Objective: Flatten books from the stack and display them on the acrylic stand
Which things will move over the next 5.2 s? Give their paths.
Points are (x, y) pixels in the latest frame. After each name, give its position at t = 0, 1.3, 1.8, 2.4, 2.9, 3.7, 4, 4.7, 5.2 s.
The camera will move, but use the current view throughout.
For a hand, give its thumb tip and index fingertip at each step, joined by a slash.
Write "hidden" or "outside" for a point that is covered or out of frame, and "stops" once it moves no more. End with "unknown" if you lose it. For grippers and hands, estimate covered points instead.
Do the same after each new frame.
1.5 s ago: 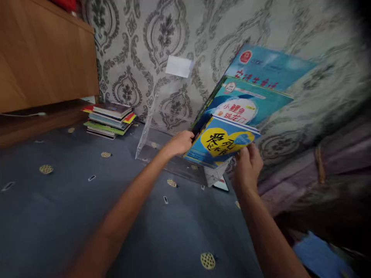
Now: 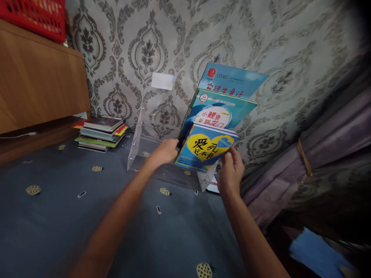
paperback with blue-purple front and brown back: (104, 123) (104, 123) (104, 123) (104, 123) (104, 123) (109, 124) (109, 123) (105, 143) (102, 154)
left hand: (173, 150)/(181, 148) (188, 142)/(191, 123) (191, 144)/(194, 124) (175, 141)/(181, 130) (109, 124)/(104, 117) (107, 133)/(108, 127) (103, 132)/(106, 131) (106, 161)/(103, 159) (105, 139)/(104, 130)
right hand: (227, 152)/(227, 145) (264, 133)/(257, 124) (255, 133)/(232, 131) (264, 136)/(261, 124) (133, 216)/(127, 214) (136, 216)/(131, 216) stops

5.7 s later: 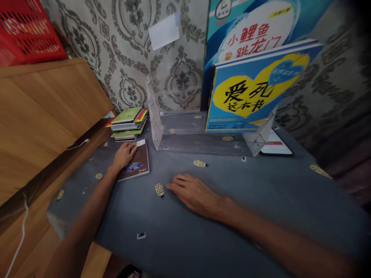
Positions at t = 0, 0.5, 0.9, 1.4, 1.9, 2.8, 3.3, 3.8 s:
paperback with blue-purple front and brown back: (134, 161) (144, 171) (171, 196) (200, 194) (227, 200) (273, 246) (275, 254) (268, 241)
left hand: (135, 148)/(136, 145) (133, 159)/(137, 151) (150, 171)/(147, 168) (167, 180)/(167, 177) (185, 183)/(186, 181) (229, 179)/(237, 173) (229, 201)/(230, 194) (225, 205)/(229, 194)
right hand: (173, 191)/(167, 192) (173, 189)/(166, 189) (169, 205)/(166, 205) (168, 216)/(161, 204) (184, 214)/(183, 209) (250, 215)/(241, 195) (256, 224)/(249, 201) (246, 212)/(227, 190)

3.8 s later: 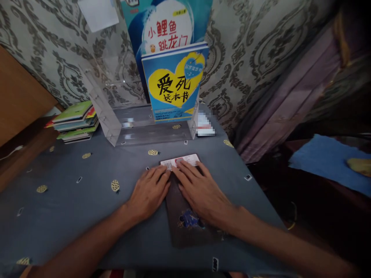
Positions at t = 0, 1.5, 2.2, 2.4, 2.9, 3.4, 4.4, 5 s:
paperback with blue-purple front and brown back: (188, 200) (190, 199) (183, 189) stops
left hand: (167, 182)/(172, 173) (167, 186)/(169, 173) (169, 169)/(172, 165) (168, 169)/(172, 165) (195, 173)/(198, 163) (197, 178)/(200, 170) (204, 217)/(213, 205) (205, 239)/(220, 225)
right hand: (182, 184)/(171, 170) (189, 171)/(185, 158) (185, 165)/(180, 155) (194, 160)/(183, 152) (197, 155)/(185, 150) (196, 156)/(185, 151) (193, 160)/(185, 152) (193, 161)/(184, 153)

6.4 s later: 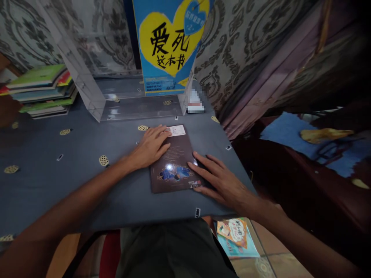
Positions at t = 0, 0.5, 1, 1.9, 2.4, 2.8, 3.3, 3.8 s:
paperback with blue-purple front and brown back: (173, 158) (166, 153) (164, 151) stops
left hand: (169, 145)/(172, 136) (147, 143)/(144, 142) (153, 142)/(151, 143) (153, 142)/(157, 137) (153, 142)/(157, 136) (153, 142)/(156, 136) (152, 141)/(155, 137) (173, 177)/(166, 150)
right hand: (195, 184)/(186, 163) (197, 153)/(187, 145) (187, 137)/(173, 132) (172, 195)/(168, 165) (188, 179)/(184, 154) (180, 154)/(176, 139) (175, 138)/(172, 128) (175, 140)/(173, 129)

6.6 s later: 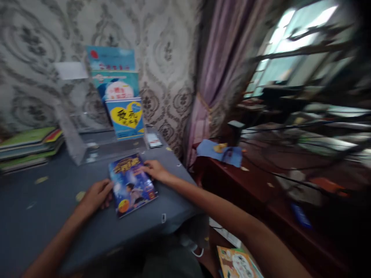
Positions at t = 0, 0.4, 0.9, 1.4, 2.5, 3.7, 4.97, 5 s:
paperback with blue-purple front and brown back: (132, 184) (134, 184) (136, 185) (136, 185) (135, 183) (123, 181) (124, 178) (124, 178)
left hand: (119, 181)/(110, 193) (116, 178)/(117, 174) (118, 178)/(120, 170) (119, 177)/(120, 170) (140, 178)/(145, 171) (119, 211)/(129, 209) (137, 179)/(133, 178) (137, 178)/(133, 178)
right hand: (138, 169)/(140, 168) (141, 168)/(143, 169) (129, 173)/(124, 167) (139, 160)/(134, 159) (140, 159)/(134, 158) (142, 154)/(138, 155) (142, 150)/(137, 158) (141, 150)/(137, 158)

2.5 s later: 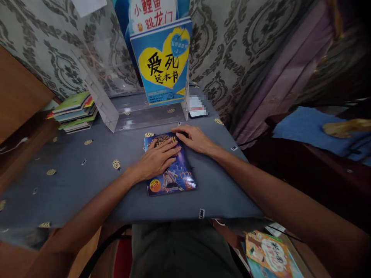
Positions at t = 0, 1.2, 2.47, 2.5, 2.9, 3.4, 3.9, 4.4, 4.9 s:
paperback with blue-purple front and brown back: (169, 162) (155, 160) stops
left hand: (175, 158)/(181, 150) (151, 193)/(161, 193) (171, 160)/(166, 156) (171, 160)/(166, 156) (173, 164)/(167, 154) (128, 177)/(138, 163) (150, 188)/(154, 172) (149, 186)/(153, 173) (145, 166)/(150, 156)
right hand: (177, 134)/(169, 131) (180, 128)/(174, 128) (181, 124)/(173, 133) (181, 124)/(173, 133) (173, 140)/(180, 149) (175, 141)/(174, 143) (171, 143)/(170, 145) (154, 170)/(156, 170) (152, 180)/(153, 164)

